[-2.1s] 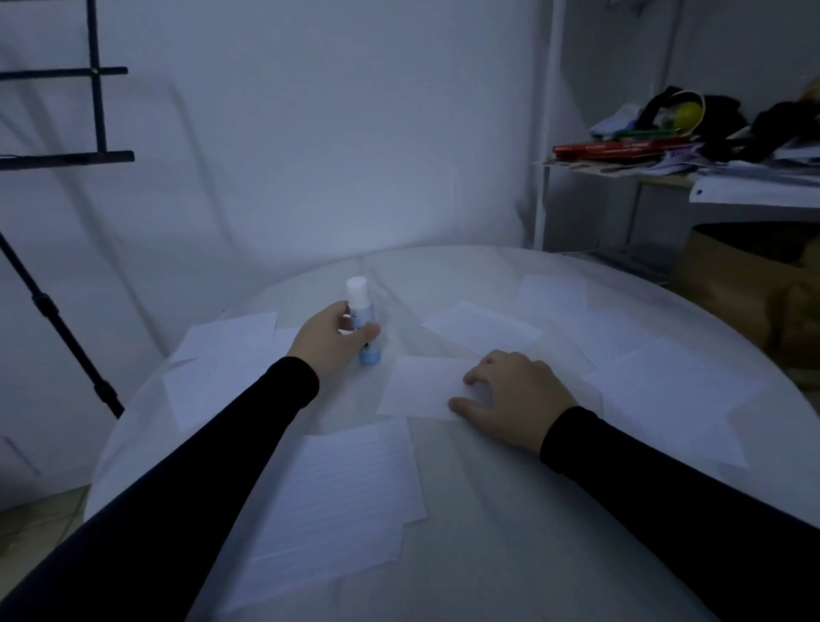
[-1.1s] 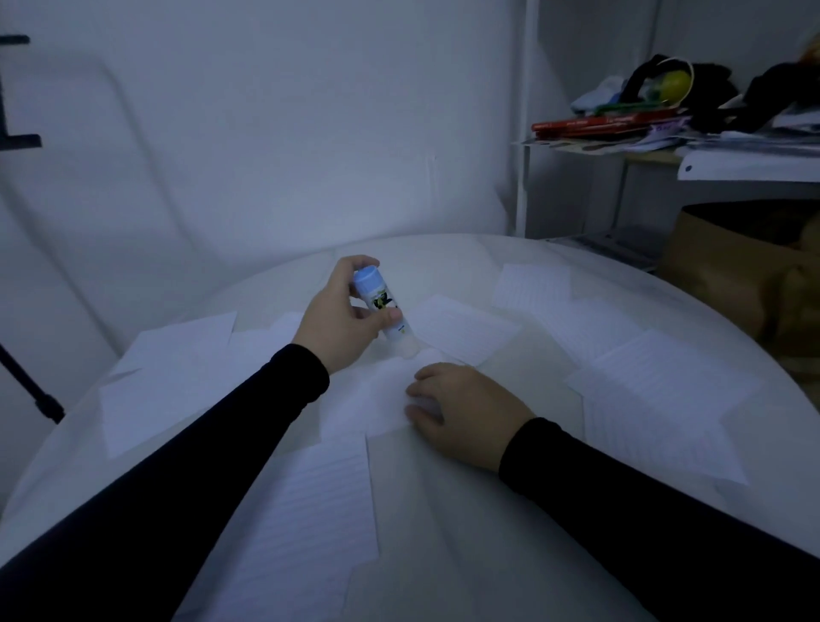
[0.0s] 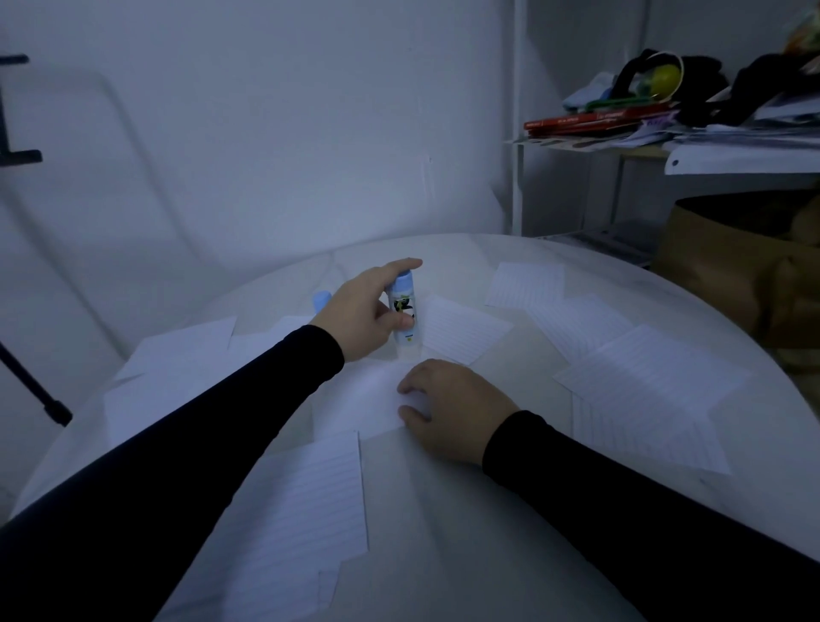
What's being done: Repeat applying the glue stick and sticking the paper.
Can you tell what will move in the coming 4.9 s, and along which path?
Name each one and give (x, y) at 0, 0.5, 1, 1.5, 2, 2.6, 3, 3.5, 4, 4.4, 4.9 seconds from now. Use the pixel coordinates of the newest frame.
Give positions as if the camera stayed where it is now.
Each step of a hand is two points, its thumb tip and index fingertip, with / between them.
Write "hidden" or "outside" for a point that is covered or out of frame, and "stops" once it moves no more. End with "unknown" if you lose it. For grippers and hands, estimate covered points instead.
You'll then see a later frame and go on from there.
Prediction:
blue and white glue stick: (405, 313) (387, 304) (399, 309) (399, 318) (374, 327) (324, 339) (304, 348) (315, 317) (411, 357) (418, 354) (419, 360)
small plain white paper sheet: (382, 399) (376, 396) (378, 397) (377, 399) (379, 398) (383, 396) (383, 394) (386, 387) (405, 398) stops
left hand: (406, 314)/(419, 259) (389, 305)/(395, 247) (400, 305)/(410, 253) (396, 317)/(412, 267) (374, 324)/(391, 275) (328, 337)/(342, 288) (304, 344)/(326, 297) (321, 313)/(315, 250) (414, 361)/(425, 295) (419, 354)/(433, 292) (419, 362)/(435, 302)
right hand: (399, 403)/(397, 383) (400, 393)/(410, 365) (399, 394)/(421, 377) (400, 394)/(417, 369) (399, 396)/(417, 372) (398, 395)/(415, 367) (398, 395)/(415, 366) (405, 378)/(427, 370) (443, 388)/(424, 373) (443, 388)/(429, 378) (444, 389)/(428, 384)

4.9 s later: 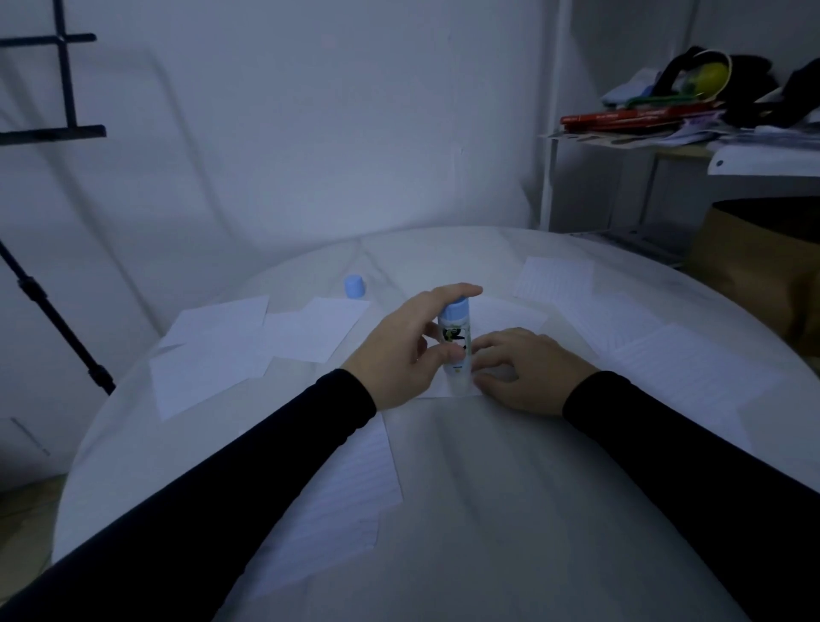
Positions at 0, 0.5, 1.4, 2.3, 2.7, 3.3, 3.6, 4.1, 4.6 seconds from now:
blue and white glue stick: (456, 342) (408, 344) (335, 308) (359, 308) (354, 321) (318, 301) (343, 309) (358, 310) (441, 298)
small plain white paper sheet: (439, 381) (439, 367) (420, 368) (374, 370) (375, 370) (396, 372) (427, 368) (452, 399) (456, 402)
left hand: (455, 345)/(476, 288) (408, 341)/(429, 291) (342, 307)/(346, 248) (363, 309)/(369, 261) (360, 323)/(371, 278) (330, 301)/(321, 246) (351, 308)/(347, 249) (367, 311)/(363, 257) (448, 298)/(453, 248)
right hand: (474, 374)/(458, 368) (468, 370)/(452, 363) (474, 374)/(458, 366) (374, 369)/(379, 359) (373, 370)/(380, 357) (400, 379)/(391, 369) (417, 364)/(445, 342) (463, 412)/(436, 381) (445, 407)/(436, 370)

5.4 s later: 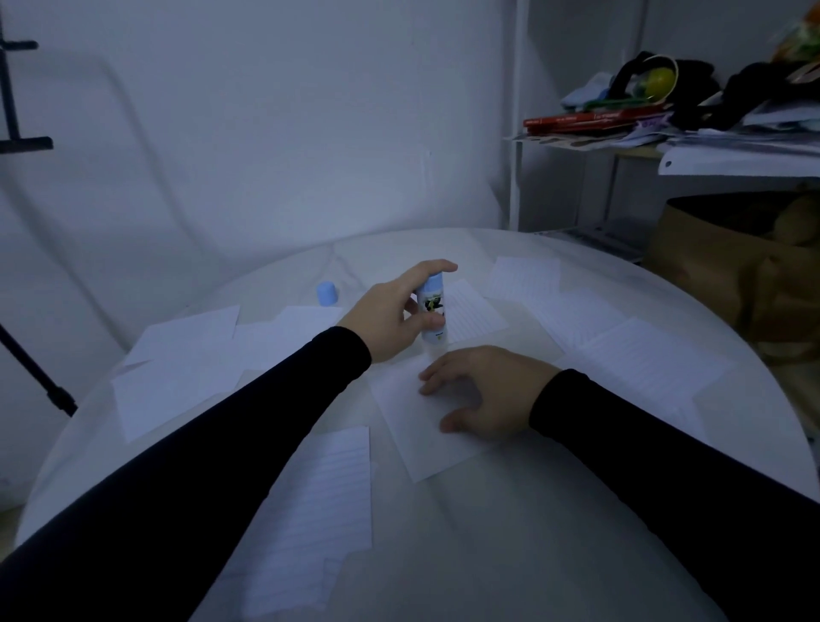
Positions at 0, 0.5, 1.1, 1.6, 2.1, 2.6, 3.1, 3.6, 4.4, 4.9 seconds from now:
blue and white glue stick: (433, 313) (409, 320) (372, 336) (335, 358) (321, 303) (334, 320) stops
small plain white paper sheet: (436, 410) (436, 412) (434, 411) (432, 408) (426, 408) (415, 399) (415, 397) (421, 381) (420, 416) (420, 416)
small lined paper sheet: (466, 312) (466, 312) (466, 312) (466, 312) (466, 312) (466, 312) (450, 308) (455, 297) (414, 334) (418, 365)
left hand: (439, 316)/(453, 268) (415, 320)/(430, 274) (382, 336)/(398, 288) (327, 374)/(336, 337) (329, 305)/(314, 302) (350, 328)/(335, 317) (404, 385)/(387, 372) (419, 376)/(405, 346) (386, 340)/(398, 342) (382, 373)/(358, 342)
right hand: (434, 422)/(416, 388) (436, 422)/(417, 388) (437, 423)/(419, 390) (438, 424)/(416, 393) (419, 421)/(407, 385) (405, 411)/(397, 375) (436, 326)/(463, 310) (462, 305)/(474, 304) (426, 321)/(440, 313) (444, 348)/(450, 353)

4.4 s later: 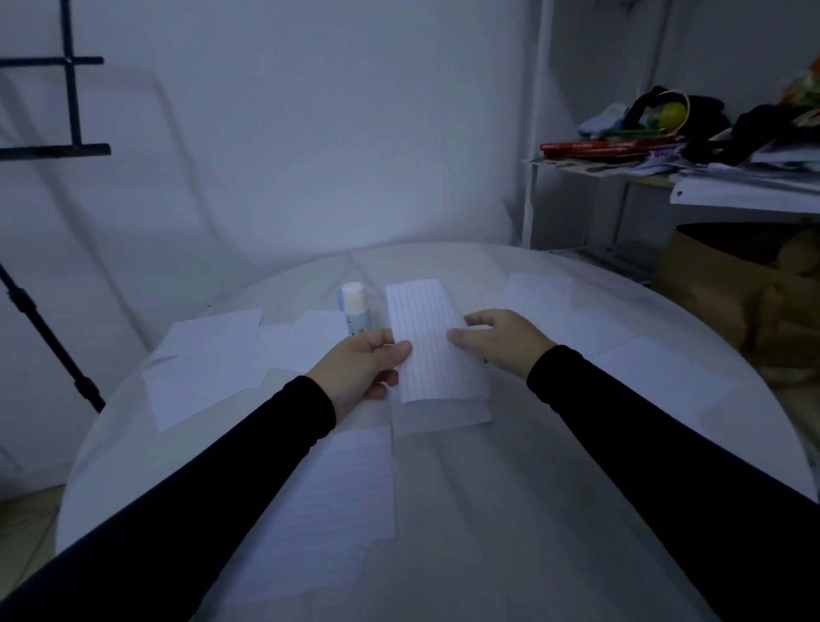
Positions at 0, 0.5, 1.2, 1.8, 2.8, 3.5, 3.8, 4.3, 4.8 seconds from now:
small lined paper sheet: (433, 342) (435, 372) (435, 383) (427, 391) (432, 392) (435, 388) (438, 388) (443, 381) (448, 388)
left hand: (409, 346)/(420, 348) (403, 377)/(380, 347) (408, 391)/(386, 361) (436, 405)/(435, 377) (434, 383)/(418, 368) (420, 408)/(413, 366) (433, 409)/(415, 365) (443, 398)/(425, 371) (442, 403)/(438, 360)
right hand: (447, 330)/(459, 323) (461, 357)/(467, 362) (458, 366)/(467, 364) (428, 377)/(419, 363) (439, 379)/(434, 351) (470, 395)/(455, 378) (470, 399)/(469, 379) (455, 406)/(487, 377) (468, 405)/(492, 367)

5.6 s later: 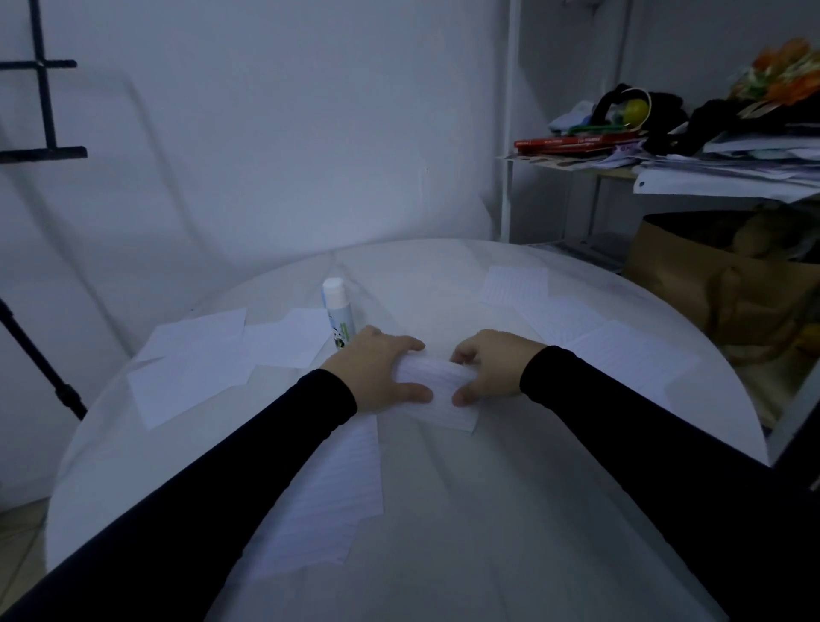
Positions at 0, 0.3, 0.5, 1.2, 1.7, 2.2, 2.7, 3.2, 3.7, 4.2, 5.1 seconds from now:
blue and white glue stick: (340, 317) (340, 317) (340, 317) (340, 317) (340, 317) (340, 317) (340, 317) (340, 317) (340, 317) (340, 317) (424, 299)
small lined paper sheet: (429, 390) (429, 386) (424, 376) (418, 359) (303, 450) (296, 488) (305, 475) (310, 475) stops
small plain white paper sheet: (293, 337) (293, 337) (293, 337) (293, 337) (293, 337) (293, 337) (293, 337) (293, 337) (293, 337) (295, 335) (380, 345)
stack of lined paper sheets: (323, 496) (323, 496) (323, 496) (323, 496) (323, 496) (264, 543) (274, 510) (277, 506) (268, 504) (305, 484) (305, 484)
left hand: (431, 392)/(424, 343) (429, 384)/(425, 346) (427, 371)/(417, 332) (388, 319)/(386, 320) (289, 398)/(290, 395) (228, 585)/(299, 427) (262, 550)/(311, 418) (260, 534)/(323, 419) (269, 534)/(311, 423) (298, 360)/(290, 338) (413, 375)/(404, 357)
right hand: (448, 402)/(449, 369) (447, 394)/(443, 357) (437, 359)/(444, 344) (450, 306)/(450, 310) (352, 394)/(356, 391) (341, 424)/(368, 406) (322, 545)/(337, 420) (357, 546)/(310, 425) (335, 521)/(351, 440) (329, 338)/(364, 301) (415, 310)/(428, 298)

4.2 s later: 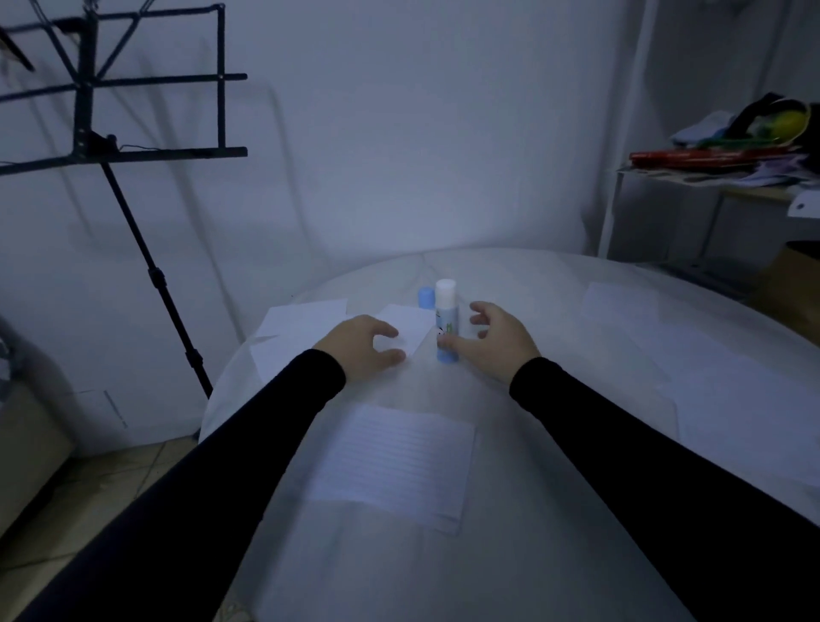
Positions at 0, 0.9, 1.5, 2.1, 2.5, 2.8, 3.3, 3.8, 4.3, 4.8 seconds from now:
blue and white glue stick: (447, 321) (535, 308) (527, 279) (462, 272) (473, 286) (474, 297) (483, 299) (474, 280) (486, 302) (473, 304)
small plain white paper sheet: (400, 330) (483, 349) (485, 355) (481, 367) (472, 370) stops
left hand: (404, 353)/(395, 331) (516, 383)/(503, 364) (504, 303)/(502, 309) (452, 247)/(449, 254) (481, 277)/(467, 260) (484, 286)/(470, 267) (484, 308)/(488, 268) (474, 288)/(472, 242) (482, 311)/(494, 266) (469, 313)/(485, 269)
right hand: (437, 336)/(469, 304) (520, 319)/(532, 308) (513, 294)/(510, 294) (493, 374)/(490, 345) (485, 378)/(480, 347) (485, 384)/(480, 353) stops

